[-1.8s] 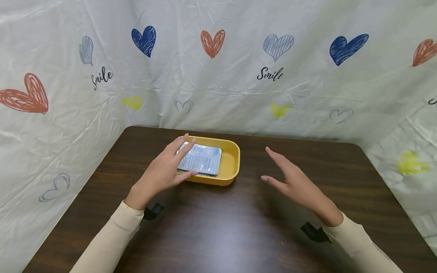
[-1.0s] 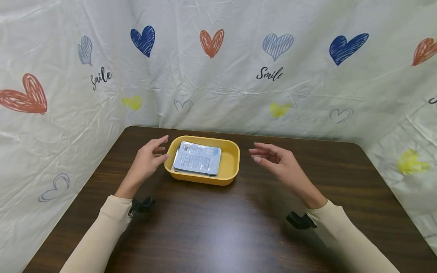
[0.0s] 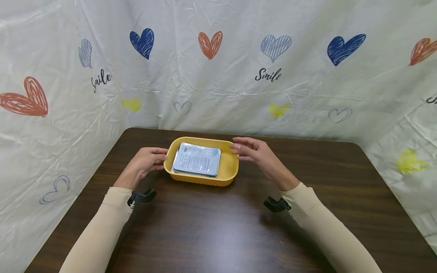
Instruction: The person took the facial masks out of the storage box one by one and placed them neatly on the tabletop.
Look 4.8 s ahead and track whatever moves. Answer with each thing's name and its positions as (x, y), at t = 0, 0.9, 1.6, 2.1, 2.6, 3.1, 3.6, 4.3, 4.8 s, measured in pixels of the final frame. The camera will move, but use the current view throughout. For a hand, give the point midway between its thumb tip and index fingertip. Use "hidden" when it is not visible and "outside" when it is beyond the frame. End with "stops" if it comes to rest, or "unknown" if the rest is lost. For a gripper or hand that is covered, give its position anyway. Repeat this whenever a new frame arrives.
pale blue facial mask packet: (197, 159) (197, 159) (197, 159) (193, 161) (191, 161) (193, 161) (192, 161) (201, 154) (223, 148)
right hand: (240, 143) (225, 137) (214, 144) (213, 146) (215, 152) (211, 158) (210, 159) (222, 147) (245, 143)

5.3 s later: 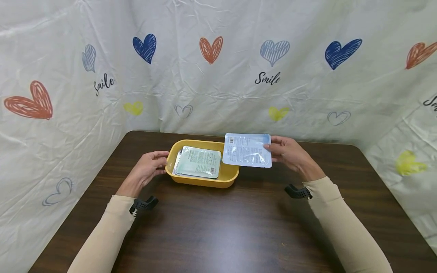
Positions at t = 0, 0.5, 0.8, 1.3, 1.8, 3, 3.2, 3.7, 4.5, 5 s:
pale blue facial mask packet: (247, 150) (262, 151) (267, 153) (265, 159) (260, 166) (256, 171) stops
right hand: (269, 144) (286, 147) (292, 147) (290, 153) (284, 159) (285, 160) (284, 158) (268, 149) (245, 141) (233, 142)

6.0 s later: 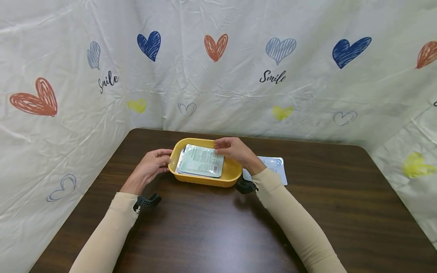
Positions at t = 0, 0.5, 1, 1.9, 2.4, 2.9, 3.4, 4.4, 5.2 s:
mint green facial mask packet: (202, 160) (200, 161) (197, 161) (196, 160) (197, 159) (205, 155) (216, 153) (247, 152) (270, 155)
right hand: (220, 148) (216, 152) (218, 151) (212, 156) (212, 153) (222, 148) (234, 146) (268, 145) (291, 150)

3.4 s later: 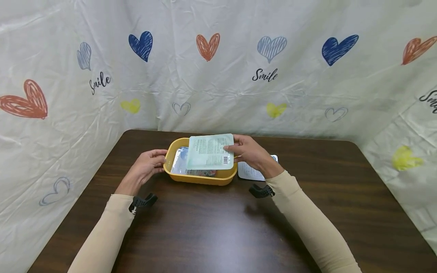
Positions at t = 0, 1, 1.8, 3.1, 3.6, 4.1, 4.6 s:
mint green facial mask packet: (210, 152) (241, 150) (263, 153) (291, 163) (300, 166) (304, 170) (303, 170)
right hand: (228, 145) (261, 143) (284, 147) (315, 157) (325, 161) (326, 164) (333, 163)

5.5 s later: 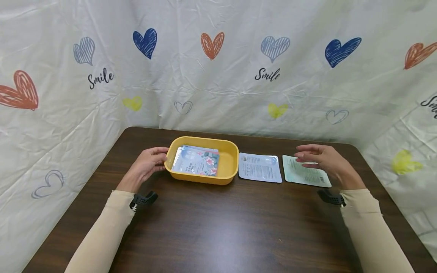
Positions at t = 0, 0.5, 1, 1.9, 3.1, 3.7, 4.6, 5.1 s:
right hand: (306, 152) (277, 144) (254, 140) (227, 141) (215, 147) (215, 148) (214, 150) (214, 152)

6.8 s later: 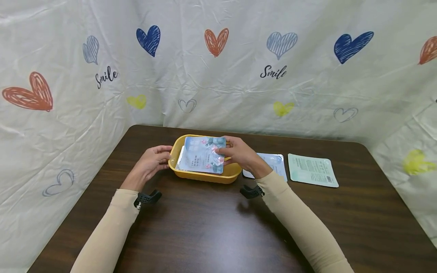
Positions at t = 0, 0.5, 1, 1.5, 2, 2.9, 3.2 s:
blue floral facial mask packet: (203, 155) (216, 155) (229, 157) (241, 162) (254, 169) (272, 186) (269, 197)
right hand: (219, 148) (234, 147) (249, 151) (262, 156) (275, 162) (292, 178) (289, 185)

